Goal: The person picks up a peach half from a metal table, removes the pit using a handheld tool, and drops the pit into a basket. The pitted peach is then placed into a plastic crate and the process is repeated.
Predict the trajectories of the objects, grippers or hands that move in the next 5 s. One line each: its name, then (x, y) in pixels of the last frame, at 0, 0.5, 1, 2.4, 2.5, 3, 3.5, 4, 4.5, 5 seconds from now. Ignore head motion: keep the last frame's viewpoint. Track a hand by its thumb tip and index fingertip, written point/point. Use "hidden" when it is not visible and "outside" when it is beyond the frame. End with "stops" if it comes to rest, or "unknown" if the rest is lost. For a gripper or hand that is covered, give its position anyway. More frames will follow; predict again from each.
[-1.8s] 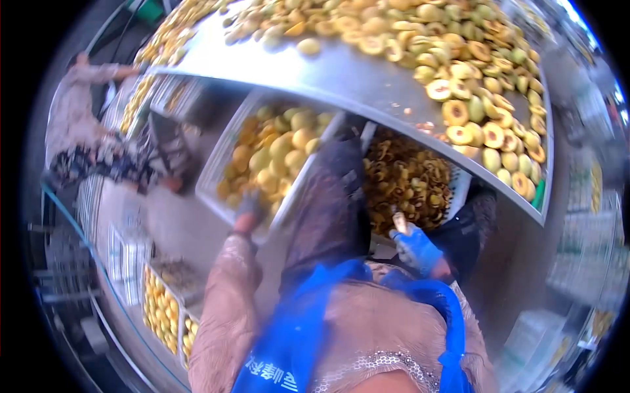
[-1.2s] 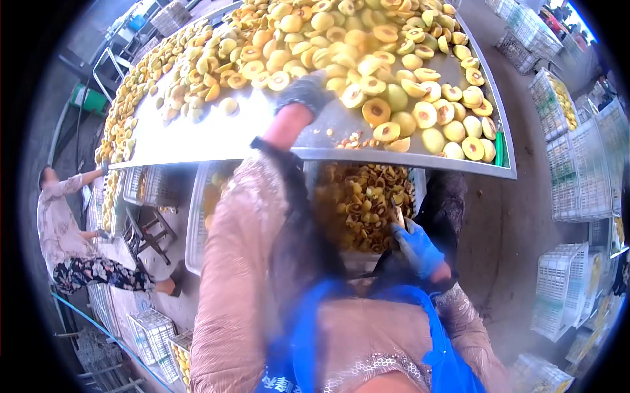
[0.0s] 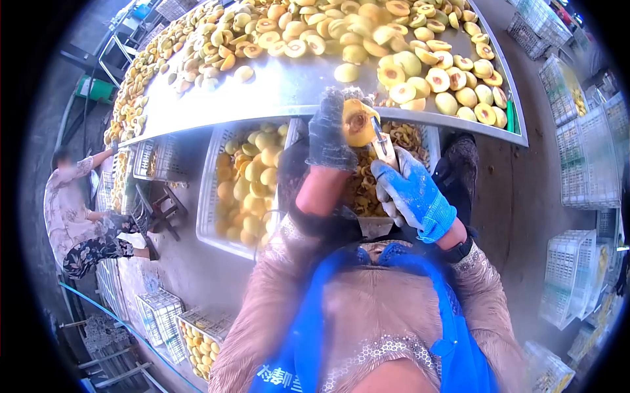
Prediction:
wooden-handled pitting tool: (382, 146) (379, 169) (373, 181) (381, 140) (370, 143) (366, 165) (369, 172) (372, 178) (367, 183) (383, 186)
yellow peach half: (358, 123) (371, 147) (376, 157) hidden hidden hidden hidden hidden hidden hidden
yellow peach half: (346, 73) (346, 73) (346, 73) (326, 87) (333, 106) (352, 137) (357, 145) (362, 151) (362, 149) hidden
left hand: (358, 107)/(358, 100) (368, 138)/(363, 125) (361, 132)/(373, 134) (309, 72)/(321, 67) (308, 85)/(330, 87) (316, 124)/(341, 124) (339, 135)/(350, 131) (354, 137)/(353, 134) (354, 134)/(358, 122) (236, 201)/(231, 200)
right hand: (375, 167)/(380, 166) (370, 188)/(372, 172) (377, 202)/(380, 209) (377, 157)/(379, 162) (368, 162)/(372, 167) (359, 185)/(366, 172) (363, 193)/(369, 172) (366, 202)/(373, 178) (374, 196)/(373, 206) (382, 199)/(388, 205)

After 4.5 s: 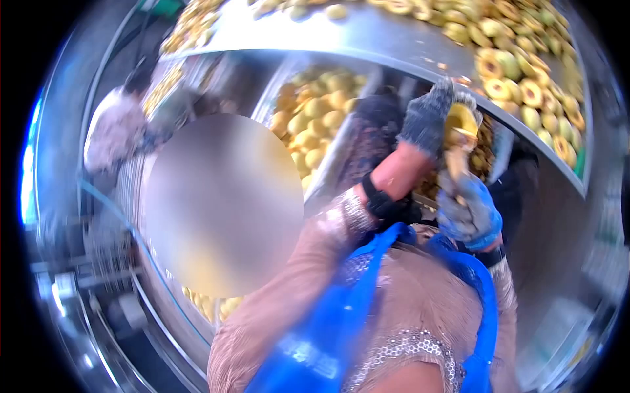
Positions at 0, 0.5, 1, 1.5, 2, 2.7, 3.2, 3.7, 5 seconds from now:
wooden-handled pitting tool: (457, 160) (459, 171) (499, 177) (534, 147) (502, 149) (485, 164) (501, 171) (453, 154) (512, 161)
yellow peach half: (488, 67) (488, 67) (490, 56) (493, 37) (480, 108) (486, 138) (479, 142) (374, 77) hidden
yellow peach half: hidden hidden hidden (496, 84) (496, 84) (496, 84) (496, 84) (496, 84) (470, 69)
left hand: (461, 105)/(466, 96) (291, 133)/(286, 130) (495, 77)/(487, 63) (499, 19)/(497, 12) (483, 93)/(480, 75) (492, 108)/(500, 110) (461, 99)/(467, 102) (370, 138)/(369, 136) (477, 50)/(483, 49)
right hand: (459, 176)/(453, 186) (454, 184)/(457, 192) (496, 181)/(485, 180) (525, 159)/(519, 156) (491, 163)/(488, 165) (468, 187)/(468, 178) (488, 190)/(481, 192) (445, 165)/(436, 152) (501, 182)/(497, 165)

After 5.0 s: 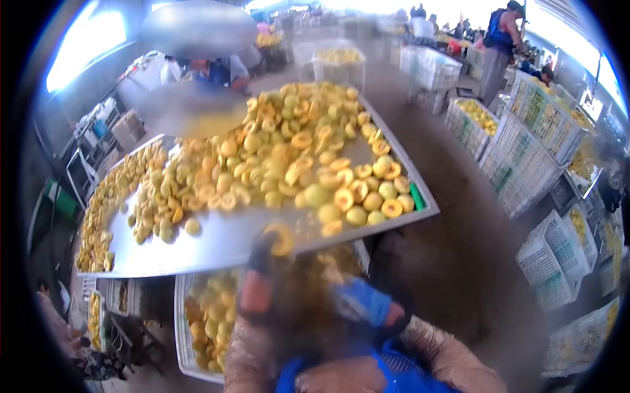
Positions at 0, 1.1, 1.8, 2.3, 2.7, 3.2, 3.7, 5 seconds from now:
wooden-handled pitting tool: (335, 276) (308, 291) (312, 295) (334, 294) (333, 289) (332, 278) (308, 295) (309, 296)
yellow peach half: (279, 239) (301, 275) (241, 274) hidden hidden hidden hidden hidden
yellow peach half: (332, 228) (332, 228) (332, 228) (332, 228) (312, 233) (272, 241) (288, 277) (287, 283)
left hand: (270, 229)/(277, 220) (291, 268)/(294, 269) (218, 270)/(231, 269) (308, 218)/(293, 206) (341, 224)/(326, 214) (261, 233)/(270, 223) (267, 261)/(279, 259) (266, 277)/(279, 261)
right hand: (334, 295)/(329, 285) (305, 307)/(306, 305) (318, 299)/(319, 310) (335, 305)/(330, 303) (353, 305)/(347, 299) (338, 300)/(323, 289) (305, 311)/(309, 308) (306, 314)/(304, 304)

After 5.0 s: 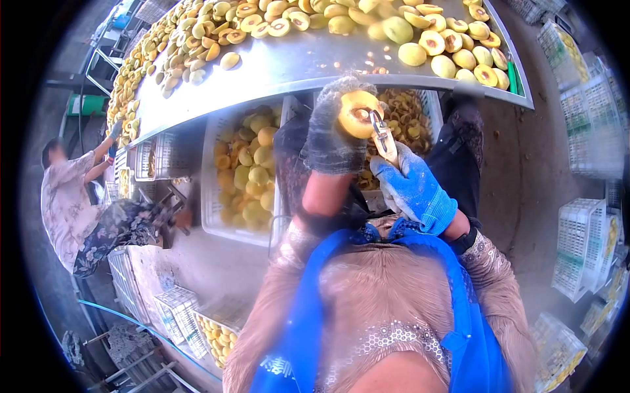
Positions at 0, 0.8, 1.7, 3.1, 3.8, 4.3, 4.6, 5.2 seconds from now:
wooden-handled pitting tool: (384, 140) (390, 142) (375, 163) (405, 93) (386, 127) (408, 149) (404, 138) (413, 146)
yellow peach half: (359, 113) (380, 117) (287, 124) hidden hidden hidden hidden hidden
large yellow peach half: (398, 29) (398, 29) (398, 29) (350, 33) (373, 98) (397, 118) (383, 114) (393, 114)
left hand: (327, 98)/(351, 81) (379, 110)/(379, 88) (259, 110)/(264, 112) (328, 1)/(346, 10) (364, 94)/(355, 78) (391, 106)/(383, 87) (372, 106)/(373, 74) (402, 109)/(389, 72)
right hand: (374, 166)/(373, 151) (379, 163)/(381, 161) (374, 178)/(381, 182) (396, 113)/(397, 117) (378, 152)/(381, 134) (402, 178)/(396, 150) (395, 165)/(391, 161) (409, 179)/(404, 173)

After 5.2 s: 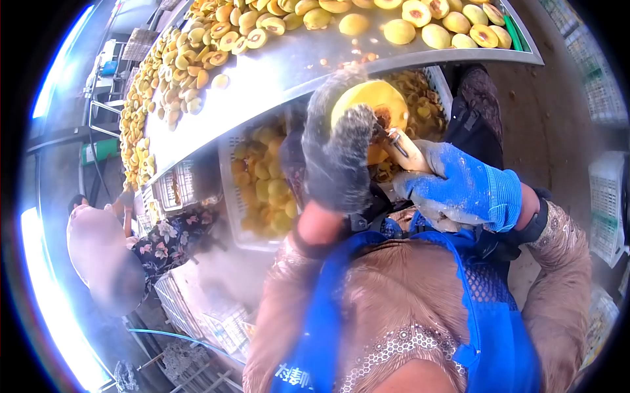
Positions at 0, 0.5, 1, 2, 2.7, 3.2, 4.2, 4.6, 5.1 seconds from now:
wooden-handled pitting tool: (404, 150) (406, 156) (399, 151) (360, 166) (394, 137) (424, 98) (421, 93) (370, 90) (358, 142)
large yellow peach half: (372, 118) (387, 122) (381, 116) (264, 169) hidden hidden hidden hidden hidden
yellow peach half: hidden hidden hidden hidden hidden hidden (245, 17) (296, 54) (342, 105)
left hand: (375, 115)/(351, 73) (383, 105)/(387, 88) (382, 115)/(372, 85) (311, 142)/(286, 127) (219, 169)/(213, 171) (252, 9)/outside (244, 11)/(249, 5) (254, 33)/(287, 29) (317, 91)/(328, 89)
right hand: (403, 191)/(399, 182) (410, 195)/(408, 193) (402, 182)/(410, 190) (369, 181)/(379, 195) (394, 150)/(404, 153) (422, 119)/(426, 122) (420, 114)/(422, 114) (372, 119)/(373, 112) (353, 175)/(352, 155)

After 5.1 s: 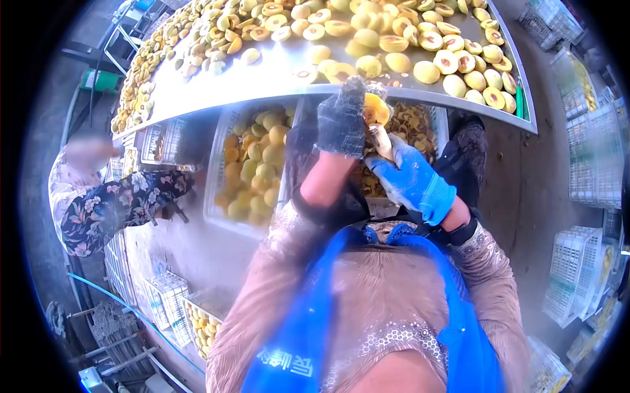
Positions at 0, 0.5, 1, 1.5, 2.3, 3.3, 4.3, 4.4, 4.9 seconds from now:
wooden-handled pitting tool: (381, 140) (396, 173) (400, 158) (371, 122) (368, 153) (393, 163) (380, 117) (369, 114) (362, 127)
yellow peach half: (374, 110) (254, 118) hidden hidden hidden hidden hidden hidden hidden
yellow peach half: (305, 76) (305, 76) (307, 74) (317, 75) (365, 124) (271, 132) hidden hidden hidden
yellow peach half: (341, 73) (341, 73) (341, 73) (341, 73) (341, 73) (341, 73) (315, 60) (320, 74) (354, 104)
left hand: (361, 91)/(367, 94) (265, 112)/(250, 99) (311, 72)/(293, 59) (307, 56)/(321, 51) (363, 116)/(365, 108) (279, 118)/(261, 108) (308, 56)/(316, 47) (310, 62)/(322, 58) (350, 109)/(340, 91)
right hand: (369, 164)/(372, 150) (391, 181)/(397, 185) (394, 170)/(398, 172) (366, 143)/(368, 146) (363, 178)/(366, 182) (385, 180)/(392, 185) (376, 136)/(379, 142) (364, 132)/(367, 137) (351, 147)/(354, 150)

